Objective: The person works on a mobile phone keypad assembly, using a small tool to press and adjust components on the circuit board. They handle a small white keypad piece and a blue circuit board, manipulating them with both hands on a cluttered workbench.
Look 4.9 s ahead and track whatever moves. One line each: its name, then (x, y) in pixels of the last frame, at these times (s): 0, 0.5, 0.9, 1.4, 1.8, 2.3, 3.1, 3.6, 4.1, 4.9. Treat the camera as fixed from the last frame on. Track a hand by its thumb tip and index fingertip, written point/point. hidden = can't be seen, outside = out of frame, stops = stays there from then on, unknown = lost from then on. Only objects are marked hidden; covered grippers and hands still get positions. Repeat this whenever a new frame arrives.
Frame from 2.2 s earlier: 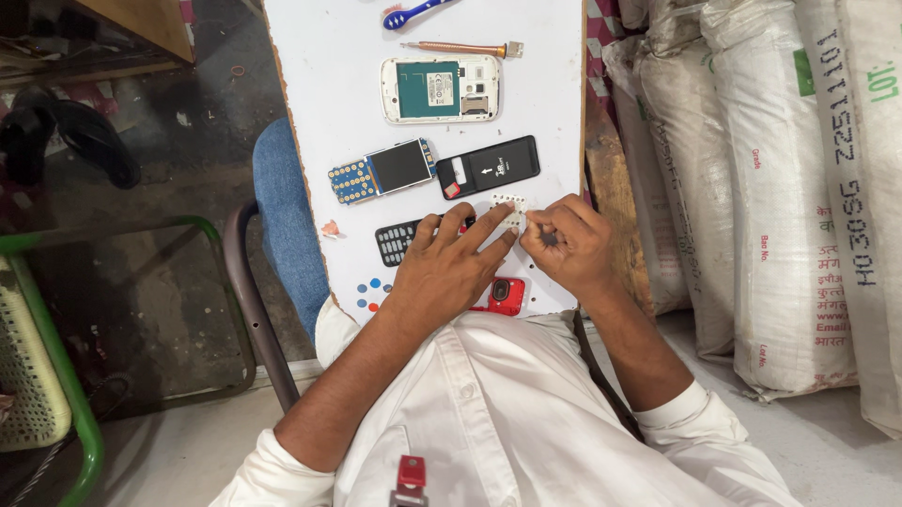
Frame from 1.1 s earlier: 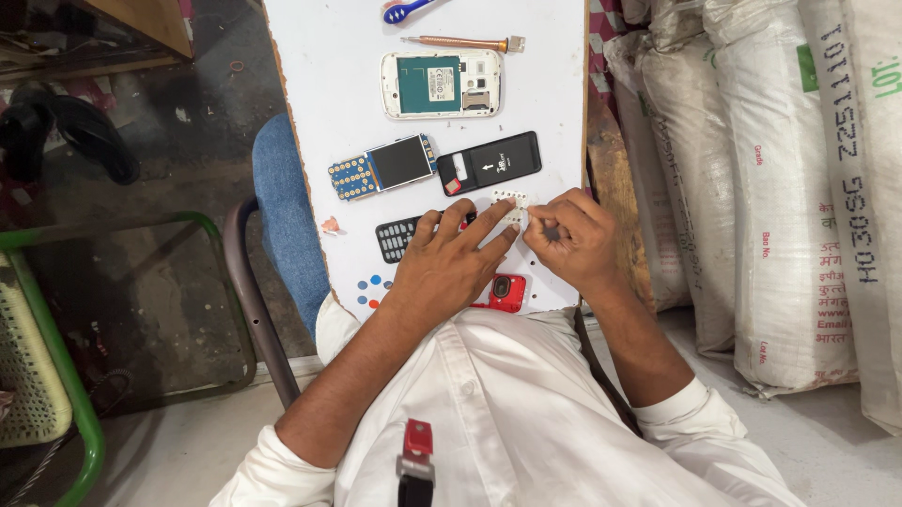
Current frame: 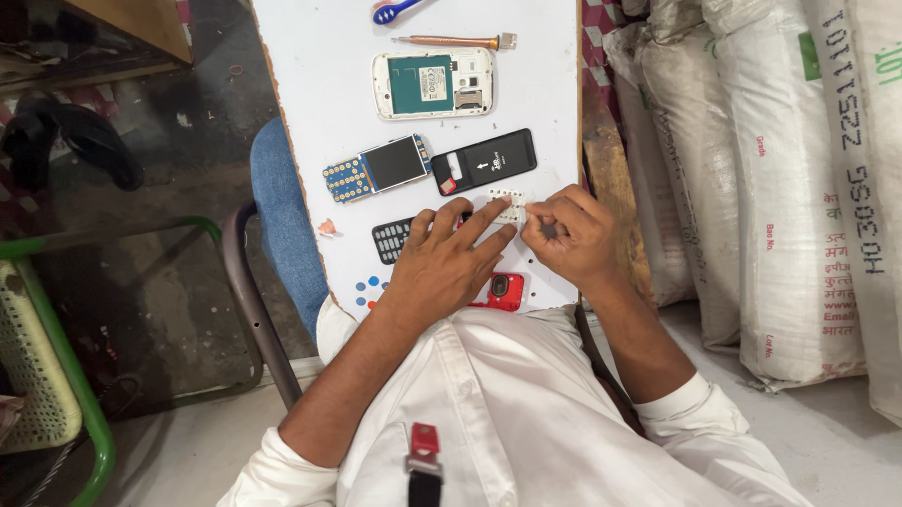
white keypad dome sheet: (507, 206) (507, 209) (506, 214) (506, 216) (502, 237) (497, 230) (515, 183) (488, 195) (491, 208) (491, 211)
small thin metal tool: (533, 213) (534, 213) (532, 214) (557, 212) (549, 228) hidden hidden hidden hidden hidden
left hand: (492, 253)/(507, 226) (495, 256)/(498, 240) (495, 262)/(489, 252) (491, 266)/(477, 260) (473, 281)/(450, 279) (469, 275)/(452, 270) (435, 215)/(423, 215) (476, 227)/(483, 219) (472, 231)/(471, 230) (486, 242)/(480, 226)
right hand: (531, 212)/(533, 209) (528, 214)/(532, 209) (528, 216)/(531, 210) (547, 206)/(548, 198) (538, 223)/(541, 211) (554, 217)/(535, 217) (552, 195)/(538, 196) (527, 207)/(512, 208) (519, 236)/(507, 220) (513, 230)/(508, 224)

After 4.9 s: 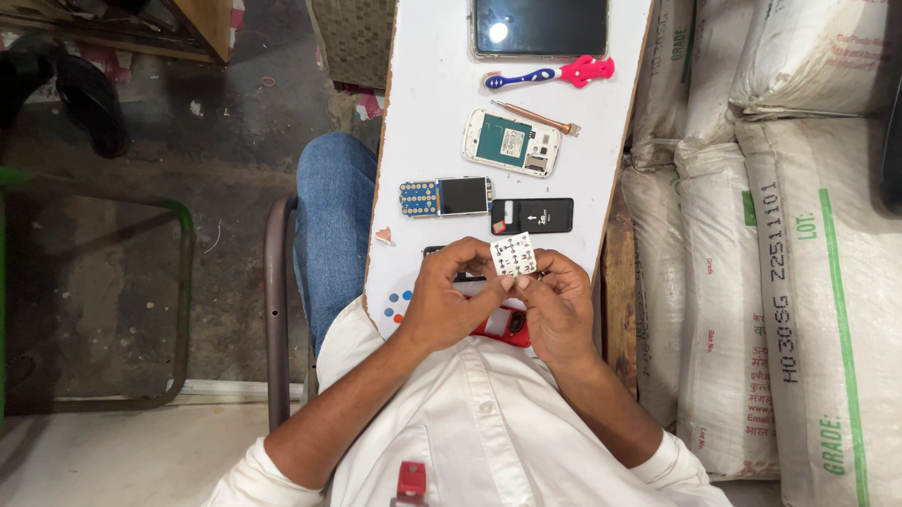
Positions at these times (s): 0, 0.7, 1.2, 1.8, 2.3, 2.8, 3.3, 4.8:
black phone front housing with keypad: (461, 266) (461, 266) (461, 266) (461, 266) (461, 266) (461, 266) hidden (481, 261)
left hand: (508, 279)/(505, 265) (512, 277)/(501, 276) (511, 275)/(498, 278) (508, 270)/(503, 274) (510, 271)/(506, 273) (506, 271)/(508, 269) (495, 259)/(496, 260) (492, 266)/(496, 260)
right hand: (524, 276)/(522, 270) (522, 277)/(520, 273) (520, 274)/(516, 270) (518, 276)/(511, 266) (523, 275)/(516, 267) (521, 273)/(514, 266) (520, 272)/(513, 263) (541, 249)/(537, 250)

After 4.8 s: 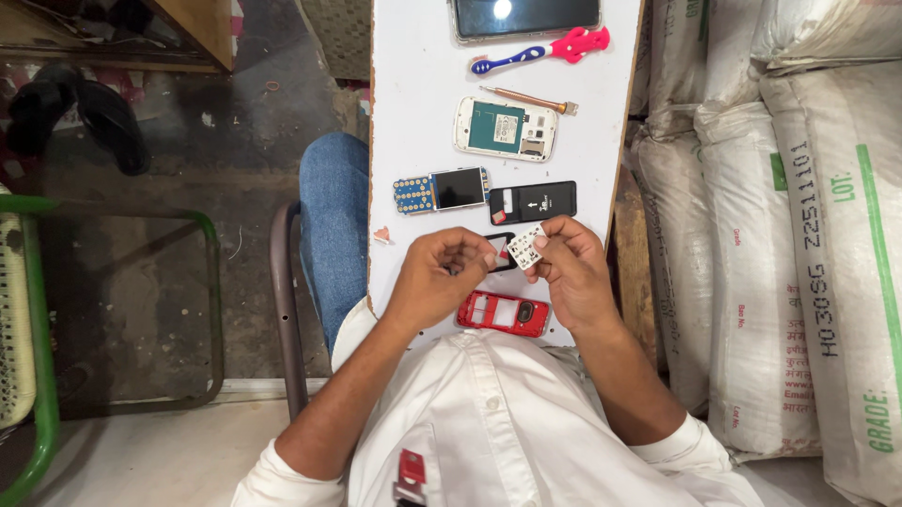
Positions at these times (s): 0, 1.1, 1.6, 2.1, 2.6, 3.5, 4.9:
left hand: (490, 260)/(494, 254) (500, 267)/(502, 265) (500, 275)/(503, 271) (502, 275)/(504, 271) (499, 275)/(503, 271) (501, 278)/(501, 272) (494, 268)/(498, 264)
right hand: (541, 239)/(538, 240) (536, 259)/(526, 244) (515, 264)/(511, 262) (512, 268)/(513, 267) (508, 268)/(511, 266) (511, 265)/(511, 265) (521, 258)/(523, 254)

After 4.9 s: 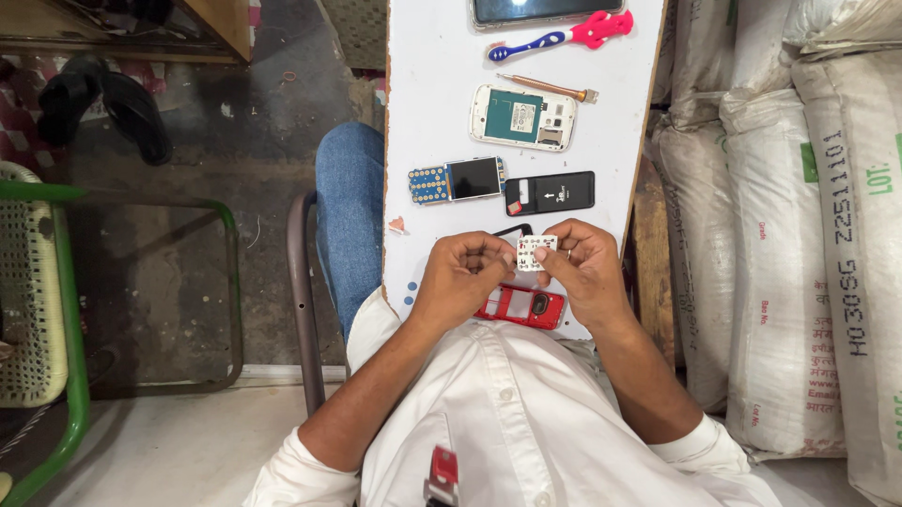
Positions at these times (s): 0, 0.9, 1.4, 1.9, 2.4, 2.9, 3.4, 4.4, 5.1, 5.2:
white keypad dome sheet: (536, 252) (528, 251) (538, 265) (590, 231) (597, 223) (542, 246) (530, 243) hidden hidden hidden
blue circuit board with screen: (457, 180) (457, 180) (457, 180) (457, 180) (457, 180) (474, 182) (466, 208) (534, 220) stops
left hand: (509, 262)/(513, 258) (508, 258)/(511, 258) (515, 262)/(520, 268) (471, 254)/(473, 243) (471, 270)/(473, 235) (467, 213)/(465, 151) (479, 241)/(432, 183) (499, 277)/(483, 213) (500, 283)/(478, 208) (501, 284)/(477, 208)
right hand: (536, 252)/(539, 248) (562, 255)/(545, 234) (548, 260)/(536, 234) (587, 236)/(591, 226) (610, 231)/(616, 208) (558, 247)/(557, 226) (542, 243)/(548, 217) (559, 228)/(553, 237) stops

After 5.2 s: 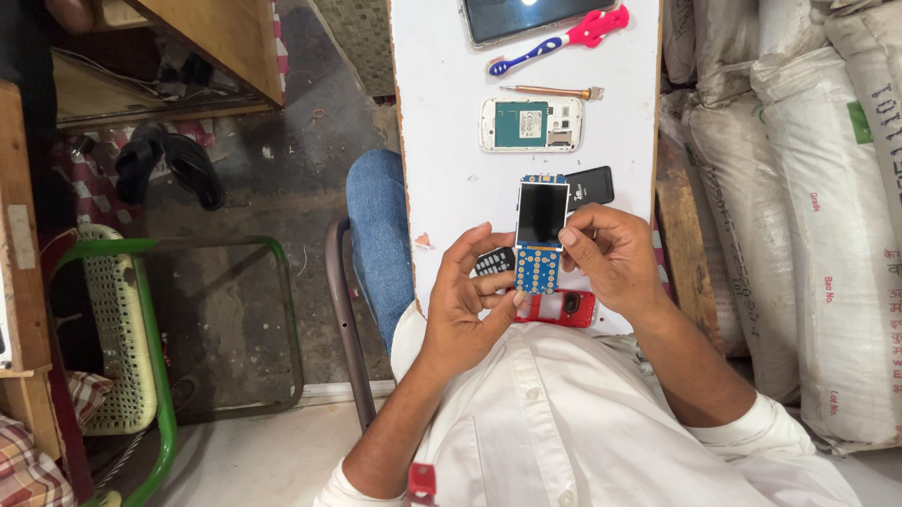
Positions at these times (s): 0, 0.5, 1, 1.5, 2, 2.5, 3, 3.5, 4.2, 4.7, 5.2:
blue circuit board with screen: (540, 234) (528, 263) (448, 272) (435, 245) (440, 244) (436, 246) (427, 234) (415, 226) (411, 218) stops
small thin metal tool: hidden hidden (590, 236) (596, 239) (611, 229) (615, 245) (479, 222) (467, 226) stops
left hand: (517, 296)/(484, 225) (512, 314)/(480, 221) (477, 306)/(455, 253) (467, 260)/(432, 223) (468, 259)/(438, 224) (461, 260)/(431, 226) (446, 254)/(422, 227) (436, 247)/(403, 221) (443, 237)/(406, 226) (441, 236)/(411, 220) (444, 234)/(426, 237)
right hand: (565, 234)/(562, 240) (544, 256)/(553, 264) (590, 240)/(586, 231) (597, 243)/(608, 226) (617, 235)/(616, 225) (600, 240)/(603, 229) (482, 223)/(475, 215) (469, 229)/(464, 223) stops

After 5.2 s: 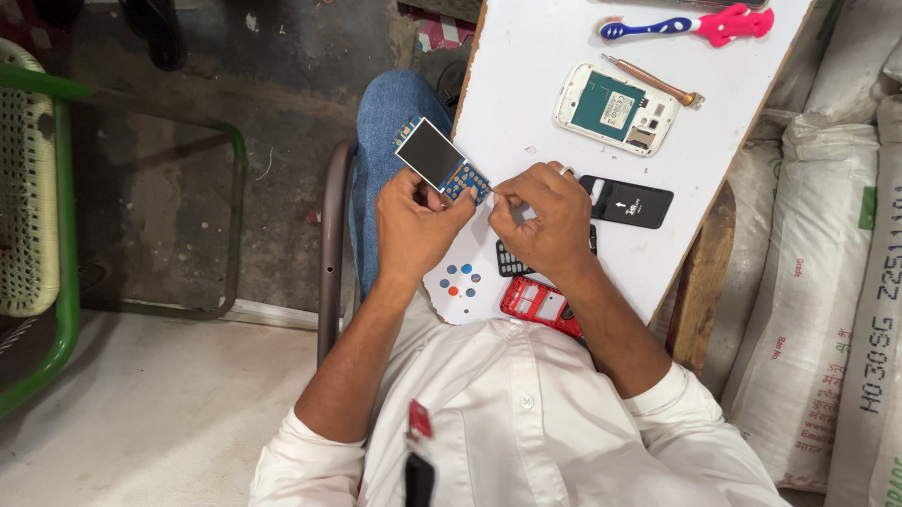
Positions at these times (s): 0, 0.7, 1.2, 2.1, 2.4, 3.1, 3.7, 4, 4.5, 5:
left hand: (472, 192)/(450, 190) (474, 189)/(460, 184) (475, 188)/(461, 181) (475, 187)/(465, 177) (472, 187)/(463, 176) (473, 188)/(459, 182) (470, 187)/(458, 188) (470, 187)/(443, 203) (465, 197)/(447, 196) (468, 193)/(447, 196)

